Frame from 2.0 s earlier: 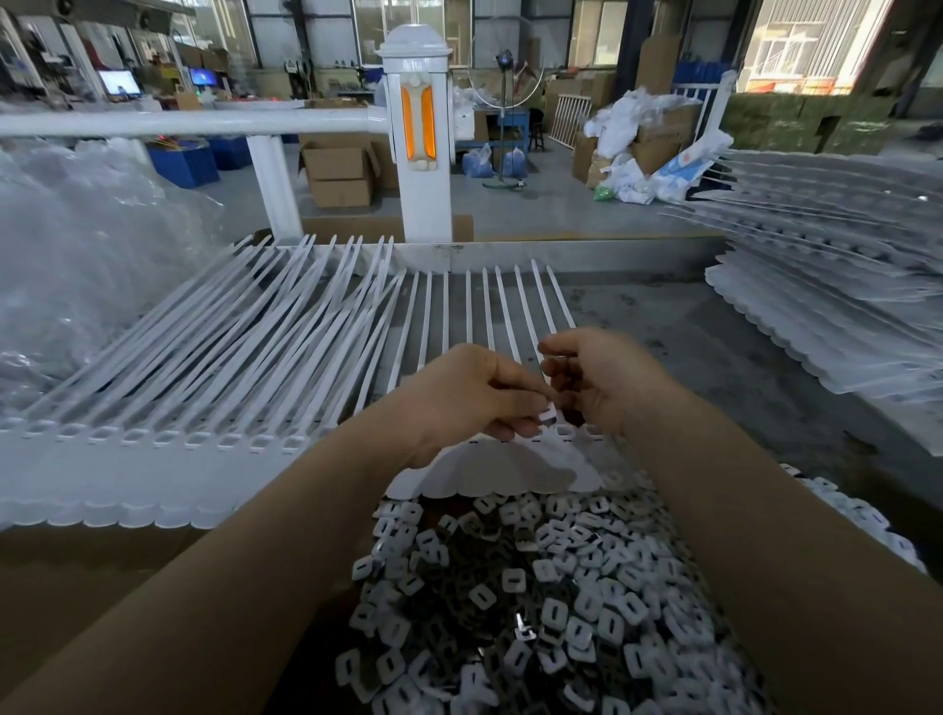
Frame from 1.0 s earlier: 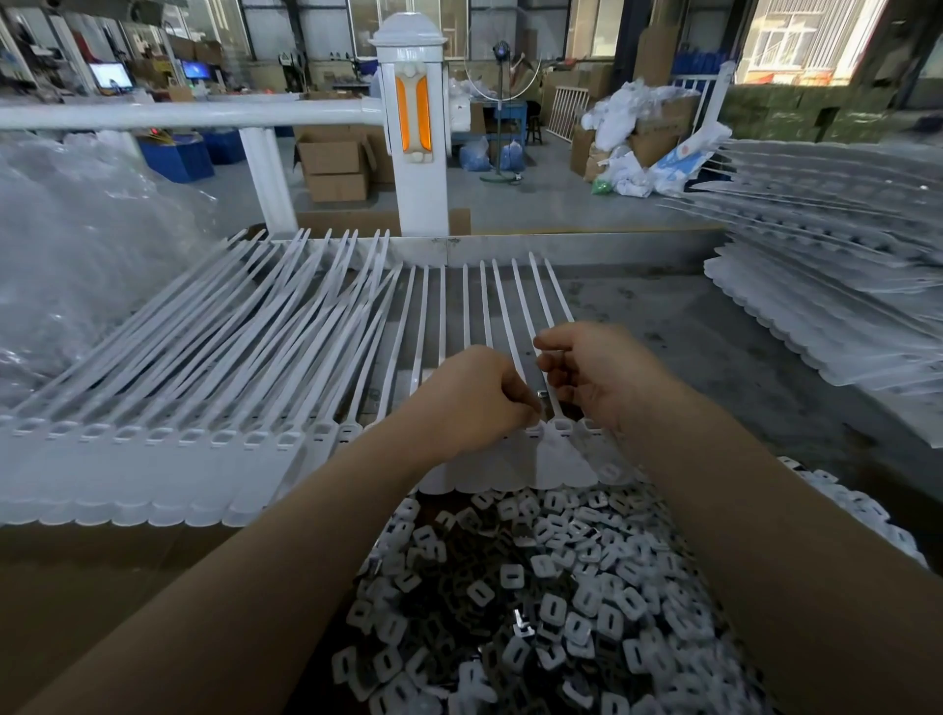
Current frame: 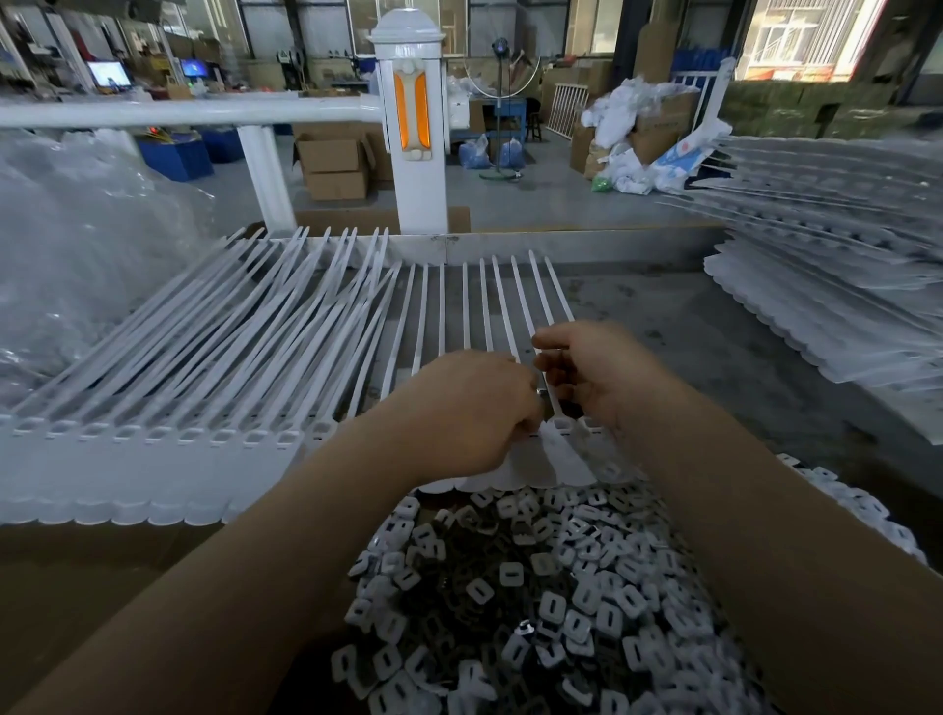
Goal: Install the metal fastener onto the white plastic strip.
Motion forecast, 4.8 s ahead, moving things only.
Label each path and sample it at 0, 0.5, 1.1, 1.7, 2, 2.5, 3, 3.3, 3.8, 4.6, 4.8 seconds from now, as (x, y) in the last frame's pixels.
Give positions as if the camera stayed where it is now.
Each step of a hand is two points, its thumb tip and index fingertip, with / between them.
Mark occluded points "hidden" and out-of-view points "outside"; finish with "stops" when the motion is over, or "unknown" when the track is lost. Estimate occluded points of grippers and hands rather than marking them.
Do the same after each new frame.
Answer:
small metal fastener: hidden hidden (518, 539) (478, 386) (476, 388) (482, 372) (495, 373) hidden hidden hidden hidden
left hand: (532, 419)/(545, 425) (534, 527)/(549, 509) (517, 526)/(519, 526) (473, 385)/(482, 402) (474, 391)/(484, 407) (472, 371)/(475, 380) (487, 364)/(486, 388) (529, 379)/(529, 399) (549, 402)/(540, 420) (563, 412)/(550, 414) (540, 404)/(554, 402)
right hand: (532, 345)/(532, 352) (532, 346)/(533, 354) (536, 345)/(529, 351) (490, 386)/(478, 369) (476, 385)/(475, 379) (487, 368)/(487, 377) (503, 332)/(500, 342) (540, 336)/(534, 346) stops

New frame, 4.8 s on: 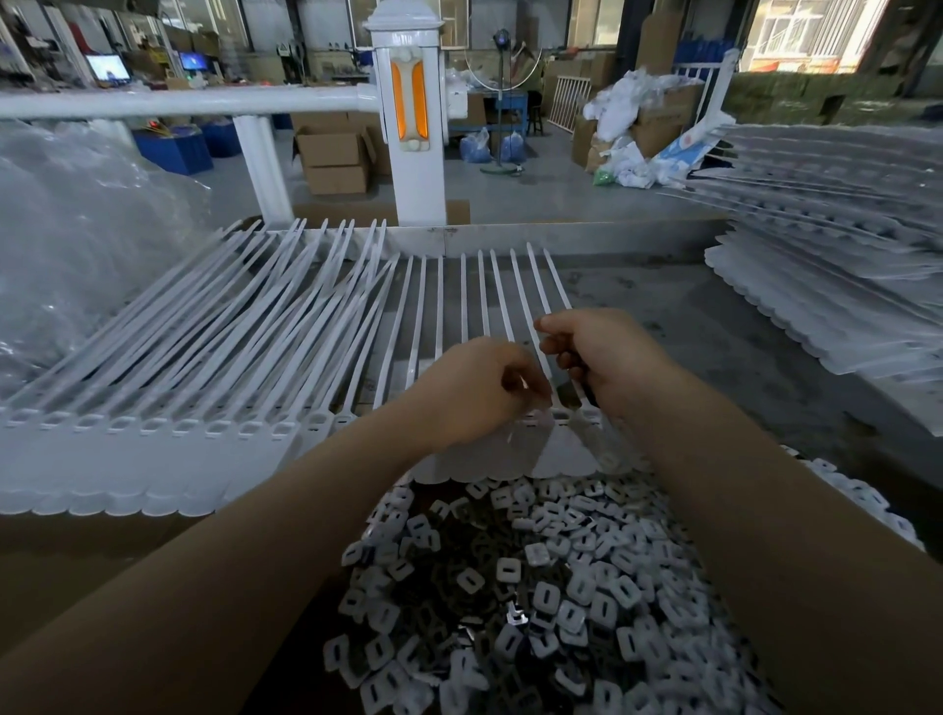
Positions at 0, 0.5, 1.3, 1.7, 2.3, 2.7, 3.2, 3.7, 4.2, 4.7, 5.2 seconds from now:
left hand: (538, 395)/(551, 393) (573, 426)/(596, 418) (556, 379)/(579, 378) (562, 394)/(582, 398) (554, 405)/(579, 404) (560, 410)/(579, 410) (517, 492)/(524, 473) (518, 506)/(515, 502) (490, 351)/(488, 346) (483, 344)/(488, 350) (497, 356)/(492, 366)
right hand: (539, 325)/(532, 336) (539, 325)/(534, 338) (543, 324)/(539, 334) (542, 328)/(542, 338) (542, 326)/(541, 336) (542, 327)/(536, 335) (540, 329)/(538, 337) (542, 328)/(537, 336) (498, 341)/(491, 345) (498, 338)/(495, 353) (504, 327)/(505, 340)

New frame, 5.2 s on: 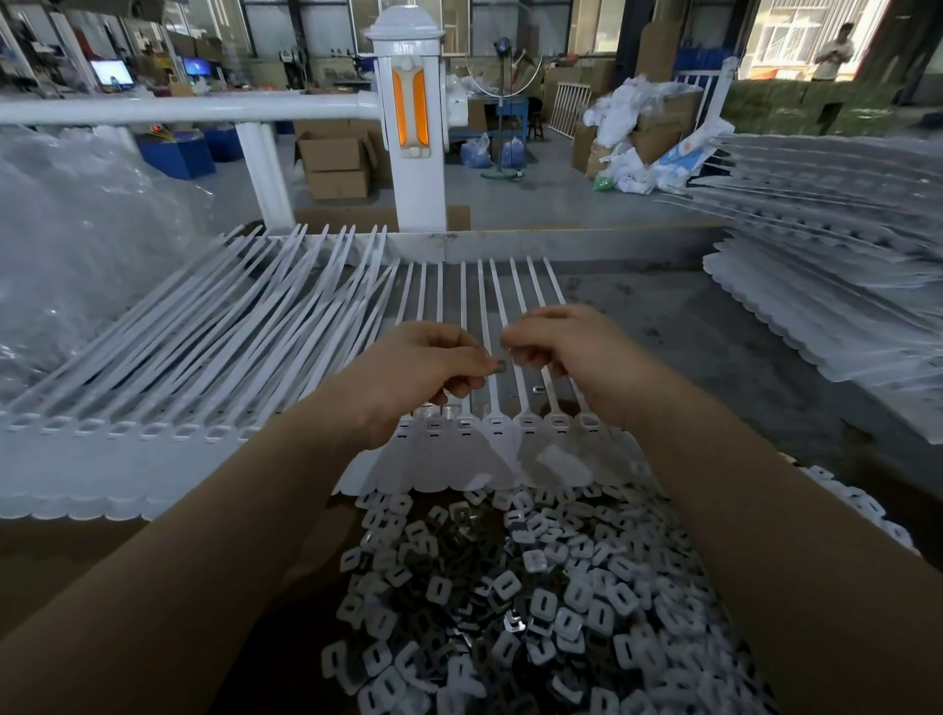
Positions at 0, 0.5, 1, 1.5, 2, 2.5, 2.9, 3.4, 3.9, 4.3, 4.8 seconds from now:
left hand: (495, 363)/(490, 373) (583, 407)/(581, 409) (593, 420)/(573, 420) (594, 426)/(573, 411) (574, 414)/(577, 412) (513, 401)/(542, 393) (477, 383)/(492, 382) (473, 387)/(488, 385) (462, 388)/(486, 383) (475, 351)/(488, 360) (481, 362)/(491, 350)
right hand: (502, 334)/(503, 347) (562, 323)/(555, 327) (560, 323)/(555, 328) (560, 324)/(556, 330) (561, 324)/(555, 326) (530, 328)/(526, 338) (462, 544)/(440, 525) (447, 575)/(430, 543) (439, 478)/(441, 474) (470, 355)/(477, 357) (508, 340)/(510, 339)

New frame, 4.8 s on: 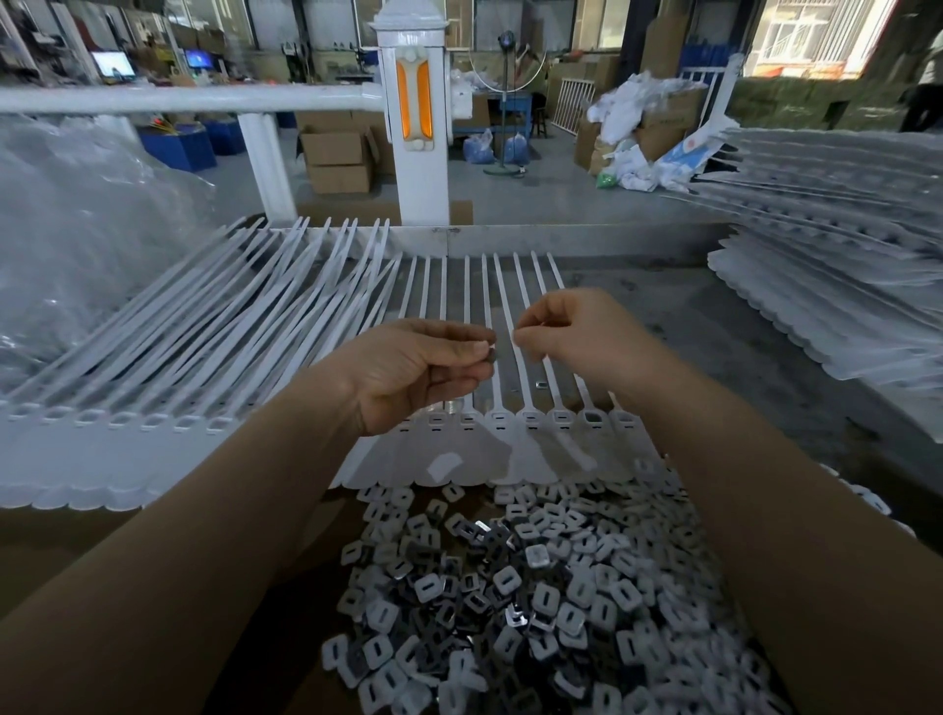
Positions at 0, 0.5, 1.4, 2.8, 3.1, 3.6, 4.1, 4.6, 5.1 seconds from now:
small metal fastener: (492, 352) (555, 386) (534, 350) hidden hidden hidden hidden hidden hidden
left hand: (485, 355)/(494, 343) (554, 379)/(555, 365) (511, 333)/(526, 337) (613, 395)/(608, 408) (621, 398)/(612, 403) (609, 403)/(634, 405) (609, 413)/(636, 410) (609, 421)/(636, 407) (651, 472)/(667, 462)
right hand: (511, 334)/(514, 333) (581, 325)/(579, 332) (536, 354)/(539, 363) (584, 324)/(575, 327) stops

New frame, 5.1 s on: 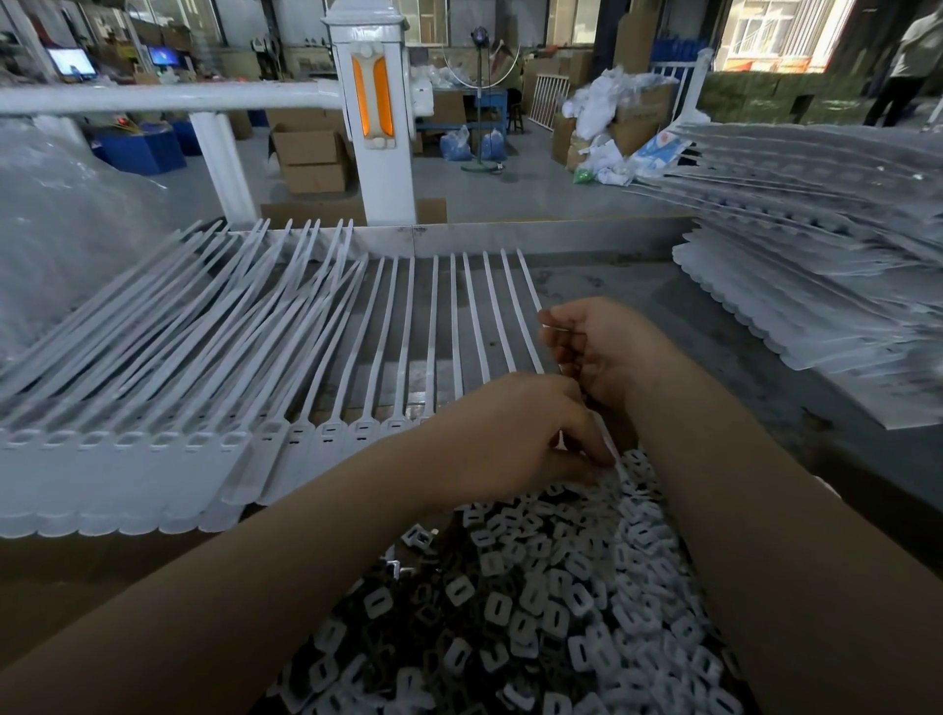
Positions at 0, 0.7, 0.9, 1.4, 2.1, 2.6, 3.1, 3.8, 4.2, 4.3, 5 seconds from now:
small white plastic cap: hidden (498, 341) (493, 344) (493, 348) (498, 355) (499, 356) (547, 345) (612, 330) (612, 330) hidden hidden
left hand: (606, 469)/(622, 459) (490, 343)/(498, 340) (476, 344)/(484, 344) (481, 337)/(484, 342) (487, 348)/(488, 354) (488, 346)/(489, 351) (485, 365)/(482, 376) (447, 347)/(451, 349) unknown
right hand: (547, 321)/(533, 324) (503, 325)/(498, 347) (490, 335)/(490, 360) (495, 351)/(496, 353) (500, 340)/(495, 355) (499, 354)/(493, 359) (589, 323)/(594, 339) (335, 539)/(294, 533) (357, 463)/(353, 461) (408, 384)/(406, 384) (466, 339)/(464, 325)

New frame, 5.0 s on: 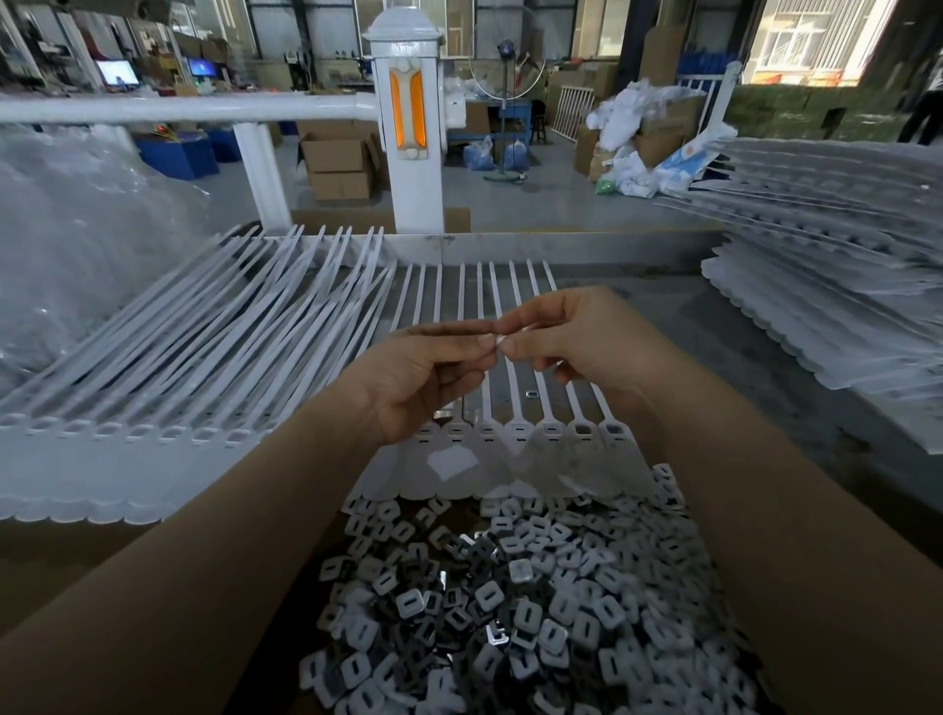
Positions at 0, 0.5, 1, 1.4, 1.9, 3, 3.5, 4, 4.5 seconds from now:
small white plastic cap: (498, 341) (509, 336) (511, 345) hidden hidden (537, 355) (540, 351) (584, 382) hidden
left hand: (493, 348)/(499, 332) (493, 342)/(493, 322) (503, 337)/(508, 332) (565, 404)/(577, 410) (573, 413)/(582, 407) (551, 364)/(549, 346) (544, 349)/(546, 350) (581, 374)/(574, 381) (606, 407)/(599, 415)
right hand: (499, 350)/(497, 335) (508, 337)/(509, 335) (515, 341)/(516, 341) (539, 356)/(537, 357) (544, 359)/(543, 357) (539, 362)/(538, 352) (549, 346)/(539, 342) (576, 335)/(565, 335) (567, 338)/(564, 344)

